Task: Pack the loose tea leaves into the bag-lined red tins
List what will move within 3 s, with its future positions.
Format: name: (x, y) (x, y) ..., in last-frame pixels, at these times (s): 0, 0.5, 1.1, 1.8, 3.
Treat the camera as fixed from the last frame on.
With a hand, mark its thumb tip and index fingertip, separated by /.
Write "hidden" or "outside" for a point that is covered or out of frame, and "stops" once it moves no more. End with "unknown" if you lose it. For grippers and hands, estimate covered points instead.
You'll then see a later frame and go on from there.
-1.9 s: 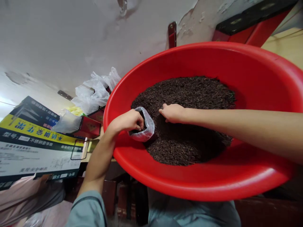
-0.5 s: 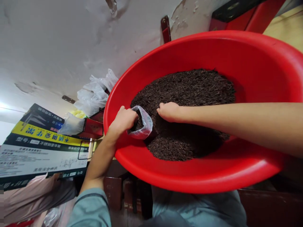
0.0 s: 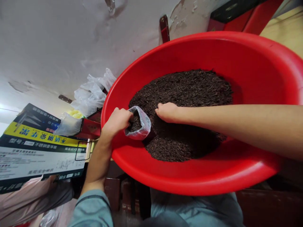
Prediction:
left hand: (128, 123)/(130, 123) (131, 121)/(136, 121) (133, 113)/(135, 112) (126, 101)/(128, 100) (122, 102)/(125, 100)
right hand: (161, 114)/(159, 114) (161, 114)/(159, 114) (155, 122)/(154, 108) (148, 106)/(149, 103) (112, 121)/(122, 116)

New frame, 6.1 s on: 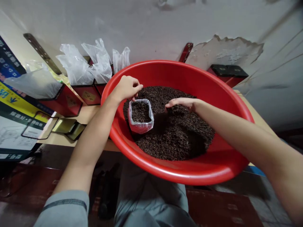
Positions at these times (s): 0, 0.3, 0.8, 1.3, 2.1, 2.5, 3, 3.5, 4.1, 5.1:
left hand: (143, 87)/(141, 92) (134, 85)/(134, 91) (136, 86)/(136, 92) (152, 107)/(144, 115) (145, 111)/(145, 102) (138, 112)/(141, 102) (140, 113)/(141, 102) (139, 119)/(144, 99) (142, 113)/(143, 95) (140, 92)/(136, 95)
right hand: (162, 105)/(166, 111) (137, 96)/(143, 100) (148, 77)/(144, 94) (164, 109)/(168, 115) (163, 114)/(167, 118) (163, 115)/(168, 117) (161, 111)/(167, 113) (159, 116)/(165, 114) (155, 118)/(158, 122) (160, 95)/(159, 104)

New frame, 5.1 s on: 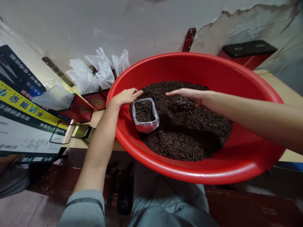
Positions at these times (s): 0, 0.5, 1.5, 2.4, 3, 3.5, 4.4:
left hand: (142, 92)/(139, 96) (133, 96)/(132, 97) (143, 92)/(143, 93) (143, 93)/(142, 94) (143, 95)/(142, 95) (141, 95)/(141, 95) (130, 106)/(133, 106)
right hand: (163, 92)/(164, 102) (129, 96)/(134, 101) (174, 102)/(181, 101) (167, 113)/(170, 116) (166, 117)/(168, 124) unknown

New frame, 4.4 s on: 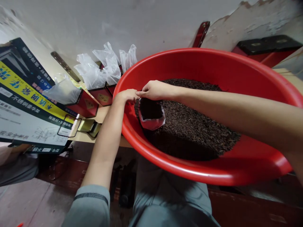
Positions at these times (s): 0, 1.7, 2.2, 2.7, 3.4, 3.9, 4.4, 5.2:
left hand: (135, 103)/(138, 102) (164, 98)/(155, 92) (165, 98)/(156, 90) (164, 97)/(153, 89) (143, 75)/(145, 83) (137, 72)/(144, 79) unknown

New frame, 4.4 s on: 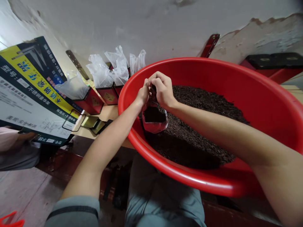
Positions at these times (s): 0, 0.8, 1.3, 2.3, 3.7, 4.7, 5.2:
clear plastic liner bag: (154, 117) (154, 117) (154, 117) (154, 117) (157, 105) (157, 105) (153, 104)
right hand: (149, 79)/(151, 84) (153, 90)/(154, 86) (151, 94)/(155, 90) (164, 117)/(160, 113) (172, 109)/(175, 106) (181, 102)/(174, 93) (171, 105)/(166, 90)

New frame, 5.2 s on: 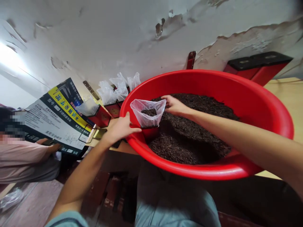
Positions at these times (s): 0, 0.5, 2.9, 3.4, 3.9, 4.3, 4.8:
red square tea tin: (151, 131) (150, 125) (144, 126) (144, 119) (147, 122) (150, 120) (161, 120)
clear plastic liner bag: (149, 112) (149, 105) (154, 127) (153, 129) (143, 107) (150, 107) (160, 100)
left hand: (141, 130)/(135, 121) (137, 116)/(138, 107) (145, 118)/(154, 114) (160, 106)/(166, 101) unknown
right hand: (163, 111)/(157, 100) (158, 126)/(154, 112) (144, 126)/(150, 123) (145, 134)/(148, 132) (139, 99)/(140, 98) (143, 100)/(144, 99) (152, 88)/(150, 86)

